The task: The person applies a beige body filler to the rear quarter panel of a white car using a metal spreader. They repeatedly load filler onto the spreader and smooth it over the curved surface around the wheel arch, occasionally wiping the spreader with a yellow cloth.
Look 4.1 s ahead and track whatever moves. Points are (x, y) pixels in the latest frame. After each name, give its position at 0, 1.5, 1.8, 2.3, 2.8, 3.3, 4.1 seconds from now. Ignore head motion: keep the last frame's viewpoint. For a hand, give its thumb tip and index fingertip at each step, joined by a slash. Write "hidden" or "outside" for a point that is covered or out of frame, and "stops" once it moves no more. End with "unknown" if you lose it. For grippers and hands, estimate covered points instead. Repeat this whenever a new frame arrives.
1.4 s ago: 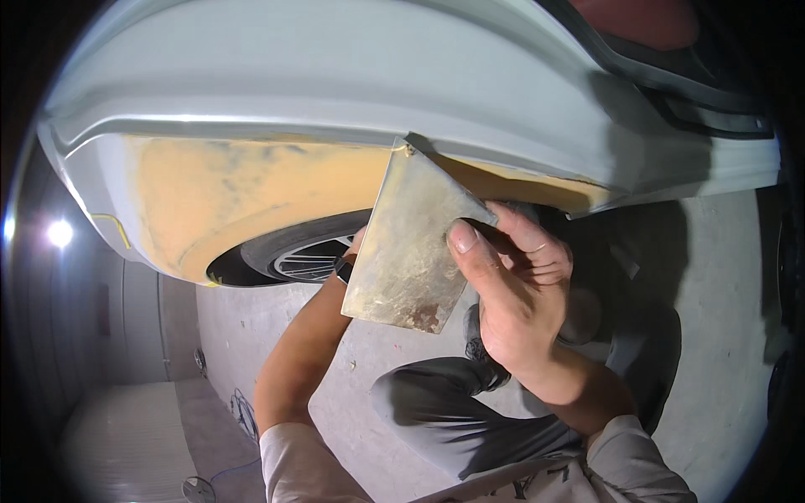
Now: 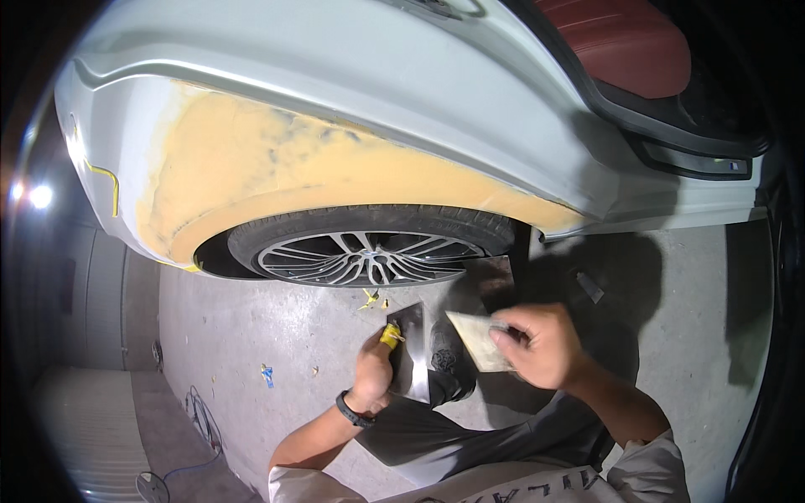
filler-stained pale spreader: (483, 341) (314, 78) (313, 66) (299, 74) (490, 342) (540, 339) (559, 270)
dark shiny steel spreader: (410, 355) (482, 393) (483, 391) (486, 392) (479, 387) (445, 348) (384, 258)
left hand: (390, 337)/(405, 323) (468, 370)/(484, 360) (471, 365)/(483, 362) (475, 366)/(487, 361) (448, 358)/(460, 331) (421, 342)/(428, 322) (362, 243)/(366, 217)
right hand: (499, 336)/(497, 325) (336, 69)/(183, 58) (340, 66)/(191, 40) (345, 81)/(198, 55) (526, 340)/(491, 330) (542, 346)/(545, 339) (581, 257)/(570, 256)

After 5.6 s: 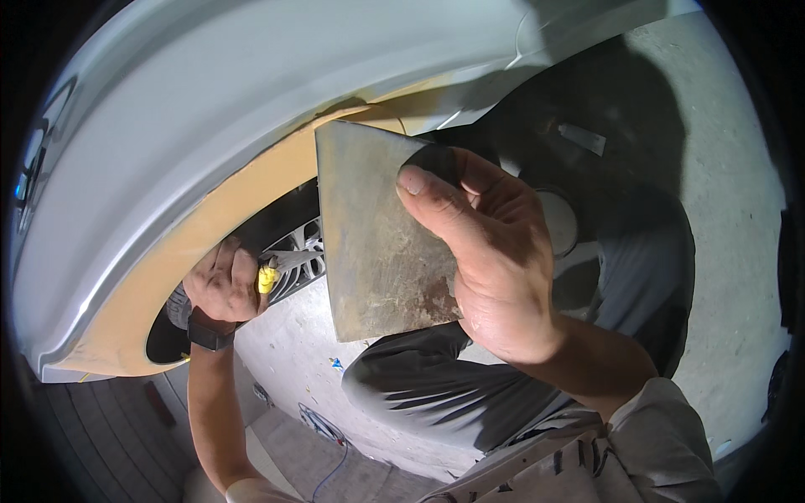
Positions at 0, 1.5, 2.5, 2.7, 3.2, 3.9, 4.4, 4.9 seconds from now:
filler-stained pale spreader: (384, 234) (466, 169) (290, 275) (266, 300) (442, 253) (487, 152) (419, 195) (290, 257)
left hand: (252, 271)/(244, 254) (250, 276)/(236, 247) (264, 259)/(252, 234) (271, 265)/(254, 225) (255, 271)/(244, 242) (252, 269)/(242, 248) (255, 273)/(242, 248) (265, 257)/(260, 238)
right hand: (408, 175)/(398, 193) (491, 134)/(479, 131) (294, 249)/(285, 221) (273, 287)/(270, 250) (451, 251)/(458, 242) (504, 116)/(490, 119) (437, 150)/(422, 152) (290, 235)/(280, 207)

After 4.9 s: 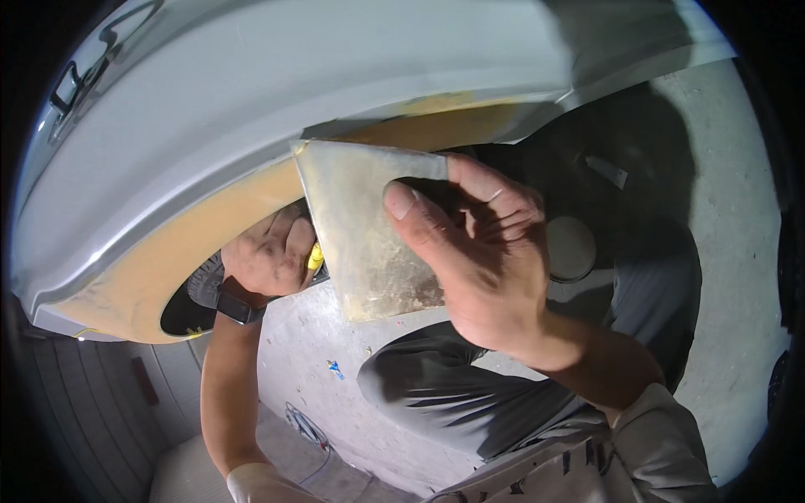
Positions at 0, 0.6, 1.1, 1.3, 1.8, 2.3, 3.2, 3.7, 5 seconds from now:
filler-stained pale spreader: (375, 229) (523, 229) (585, 232) (568, 288) (441, 157) (501, 231) (576, 259) (542, 248) (541, 315)
dark shiny steel spreader: (341, 241) (348, 235) (409, 234) (521, 296) (553, 315) (517, 284) (552, 297) (549, 286) hidden
left hand: (309, 238)/(308, 217) (303, 243)/(300, 220) (376, 239)/(365, 224) (464, 267)/(473, 243) (521, 307)/(525, 297) (486, 274)/(488, 248) (535, 283)/(543, 260) (164, 283)/(96, 298) (157, 285)/(61, 283)
right hand: (381, 206)/(373, 179) (521, 281)/(516, 276) (579, 209)/(570, 182) (561, 258)/(552, 218) (498, 183)/(474, 164) (543, 249)/(536, 238) (591, 244)/(575, 227) (546, 237)/(546, 219) (554, 313)/(552, 299)

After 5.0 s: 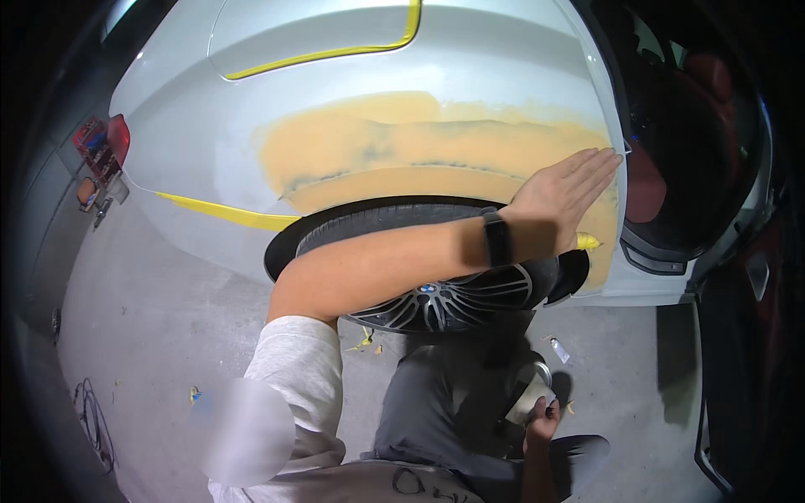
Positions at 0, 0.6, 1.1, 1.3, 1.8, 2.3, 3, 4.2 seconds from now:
filler-stained pale spreader: (530, 402) (541, 397) (531, 390) (512, 387) (508, 161) (274, 90) (260, 140) (492, 397)
dark shiny steel spreader: hidden (530, 388) (513, 395) (486, 404) (447, 277) (440, 271) (443, 271) (501, 366)
left hand: (584, 224)/(609, 163) (302, 175)/(262, 114) (429, 331)/(458, 290) (462, 400)/(477, 382) (423, 274)/(422, 264) (423, 262)/(419, 258) (427, 261)/(418, 259) (477, 375)/(496, 360)
right hand: (542, 399)/(540, 393) (548, 400)/(551, 395) (545, 381)/(542, 377) (529, 379)/(525, 370) (503, 145)/(513, 127) (244, 87)/(250, 61) (231, 131)/(229, 121) (486, 435)/(478, 422)

